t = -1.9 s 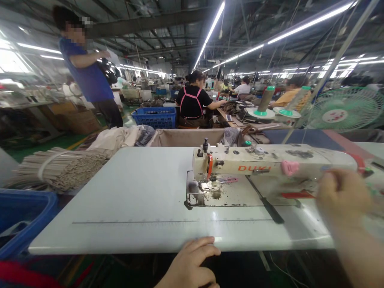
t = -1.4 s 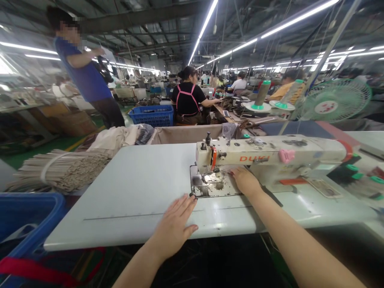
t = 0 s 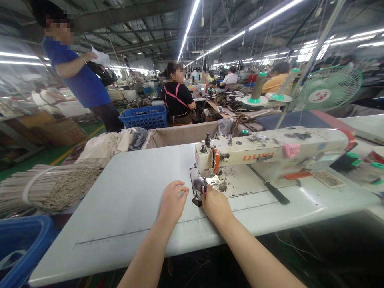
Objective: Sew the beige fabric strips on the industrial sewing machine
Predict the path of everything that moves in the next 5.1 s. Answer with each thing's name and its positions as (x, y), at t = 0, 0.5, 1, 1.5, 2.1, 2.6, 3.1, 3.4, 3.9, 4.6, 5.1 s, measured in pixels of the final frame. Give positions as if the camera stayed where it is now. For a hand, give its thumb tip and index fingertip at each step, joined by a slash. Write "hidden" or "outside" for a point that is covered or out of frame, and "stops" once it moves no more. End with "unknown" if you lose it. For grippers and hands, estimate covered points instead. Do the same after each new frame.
pink thread snips: (205, 193) (203, 195) (223, 194) (233, 192) (216, 195) (211, 189) (206, 195) (211, 192) (210, 190) (197, 202) (235, 199)
left hand: (185, 189)/(188, 190) (201, 182)/(202, 182) (191, 176)/(193, 178) (189, 182)/(191, 183) (194, 185)/(197, 181) (188, 185)/(191, 180) (195, 182)/(195, 182) (191, 182)/(193, 184) (191, 182)/(193, 182) (192, 186)/(192, 187) (187, 180)/(185, 179)
right hand: (207, 192)/(207, 192) (207, 195)/(204, 189) (228, 196)/(227, 195) (231, 194)/(234, 188) (217, 198)/(218, 204) (212, 192)/(209, 189) (209, 196)/(205, 195) (213, 193)/(210, 195) (209, 190)/(206, 192) (202, 209)/(198, 204) (237, 198)/(233, 194)

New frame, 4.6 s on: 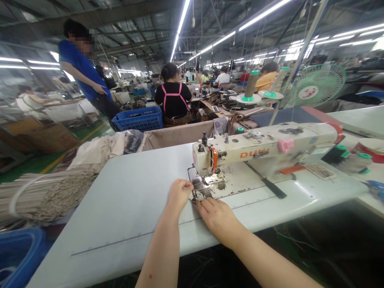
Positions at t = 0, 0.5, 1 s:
pink thread snips: (197, 202) (233, 196) (240, 181)
left hand: (191, 186)/(191, 187) (185, 180)/(183, 180) (186, 182)/(186, 185)
right hand: (202, 209)/(197, 203) (236, 195)/(232, 191) (240, 190)/(240, 182)

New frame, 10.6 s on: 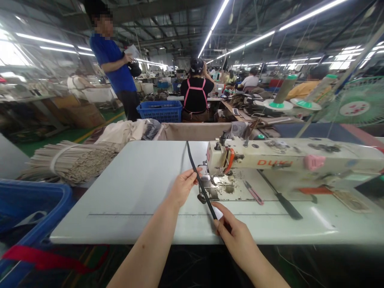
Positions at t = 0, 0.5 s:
left hand: (197, 173)/(201, 169) (211, 194)/(211, 180)
right hand: (215, 219)/(211, 204) (218, 208)/(213, 197)

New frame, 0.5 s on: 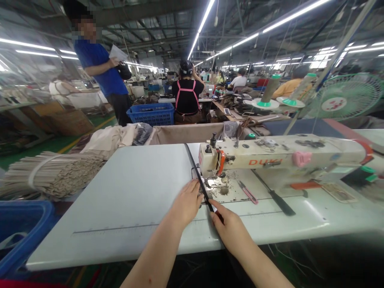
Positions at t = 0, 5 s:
black fabric strip: (201, 183) (216, 222)
left hand: (205, 197)/(205, 183) (210, 207)/(209, 188)

